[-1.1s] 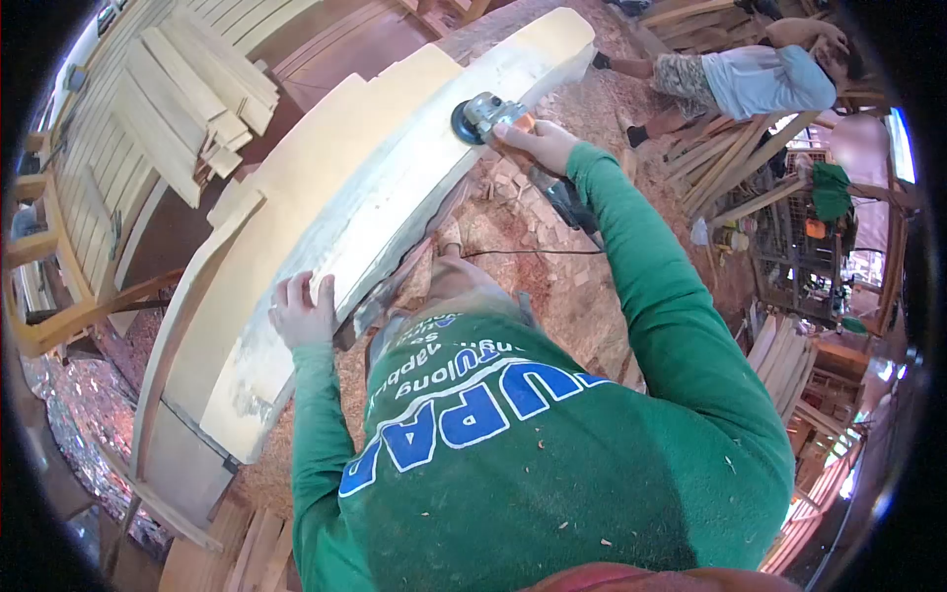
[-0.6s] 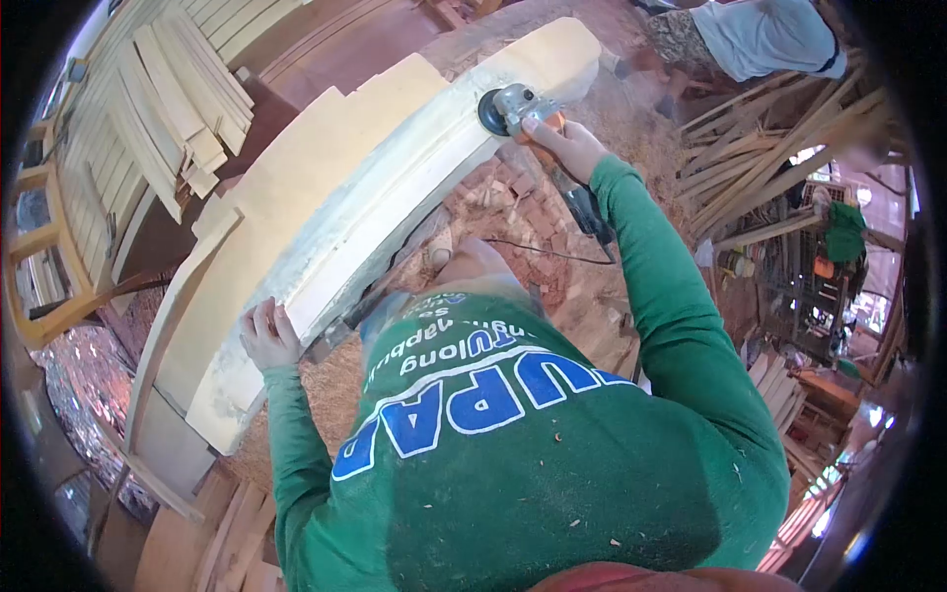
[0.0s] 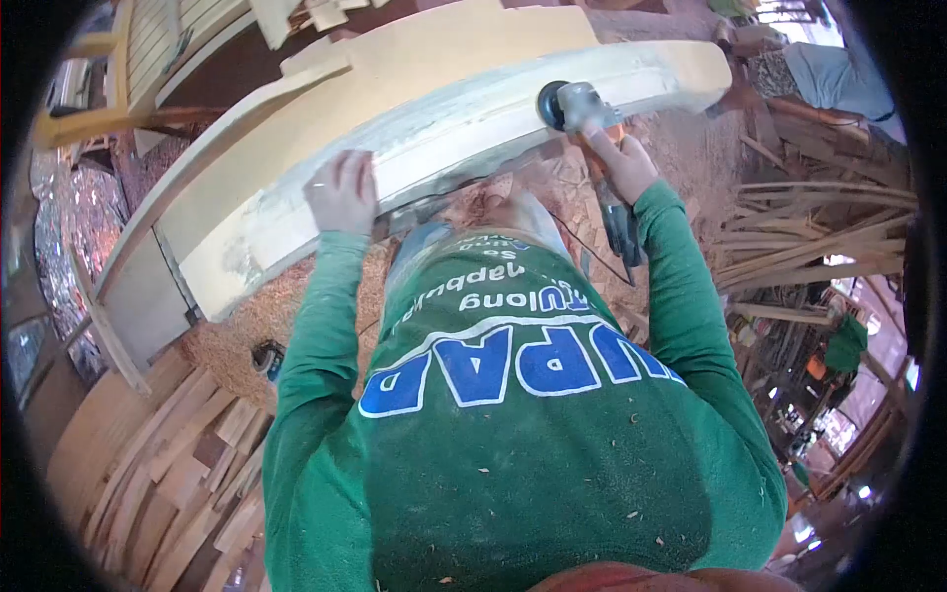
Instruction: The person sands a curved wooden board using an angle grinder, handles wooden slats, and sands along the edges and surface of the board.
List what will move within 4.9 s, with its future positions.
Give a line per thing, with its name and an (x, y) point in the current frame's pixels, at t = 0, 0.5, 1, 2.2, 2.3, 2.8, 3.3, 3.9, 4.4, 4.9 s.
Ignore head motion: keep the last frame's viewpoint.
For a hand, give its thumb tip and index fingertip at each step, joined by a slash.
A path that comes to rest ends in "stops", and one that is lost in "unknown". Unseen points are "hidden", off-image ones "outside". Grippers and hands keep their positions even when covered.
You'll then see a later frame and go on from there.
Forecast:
orange and black angle grinder: (601, 160) (371, 222) (280, 270) (666, 107) (666, 103) (689, 108) (673, 153) (552, 114) (522, 117) (519, 101)
long pale wooden slat: (481, 133) (481, 133) (481, 133) (481, 133) (481, 133) (488, 92) (455, 53) (315, 6) (364, 5) (353, 11)
left hand: (370, 172)/(367, 157) (250, 299)/(223, 288) (251, 329)/(231, 318) (640, 173)/(638, 177) (646, 169)/(644, 174) (450, 184)/(440, 132) (363, 182)/(347, 139) (283, 192)/(252, 145) (306, 178)/(284, 128) (295, 190)/(268, 144)
right hand: (585, 131)/(585, 149) (328, 243)/(360, 225) (247, 304)/(277, 270) (683, 78)/(663, 78) (685, 75)/(662, 69) (721, 92)/(694, 78) (676, 161)/(656, 152) (570, 116)/(534, 103) (492, 111)/(488, 120) (495, 91)/(486, 103)

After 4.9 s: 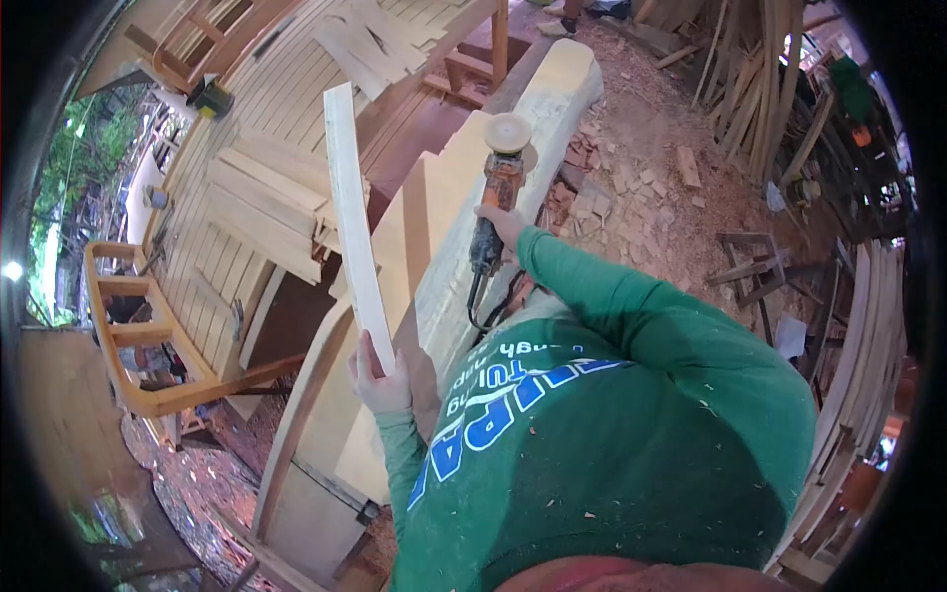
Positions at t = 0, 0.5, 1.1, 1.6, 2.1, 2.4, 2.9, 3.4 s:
long pale wooden slat: (352, 225) (375, 197) (405, 65) outside outside hidden hidden hidden
left hand: (399, 354)/(362, 332) (397, 338)/(361, 308) (327, 188)/(287, 169) (495, 234)/(465, 225) (569, 247)/(550, 237) (614, 280)/(604, 267) (685, 126)/(682, 135) (678, 182)/(676, 183)
right hand: (476, 209)/(478, 221) (488, 256)/(509, 238) (595, 139)/(596, 116) (447, 10)/(457, 10) (623, 168)/(623, 165) (722, 306)/(727, 312) (872, 208)/(868, 200) (787, 306)/(786, 308)

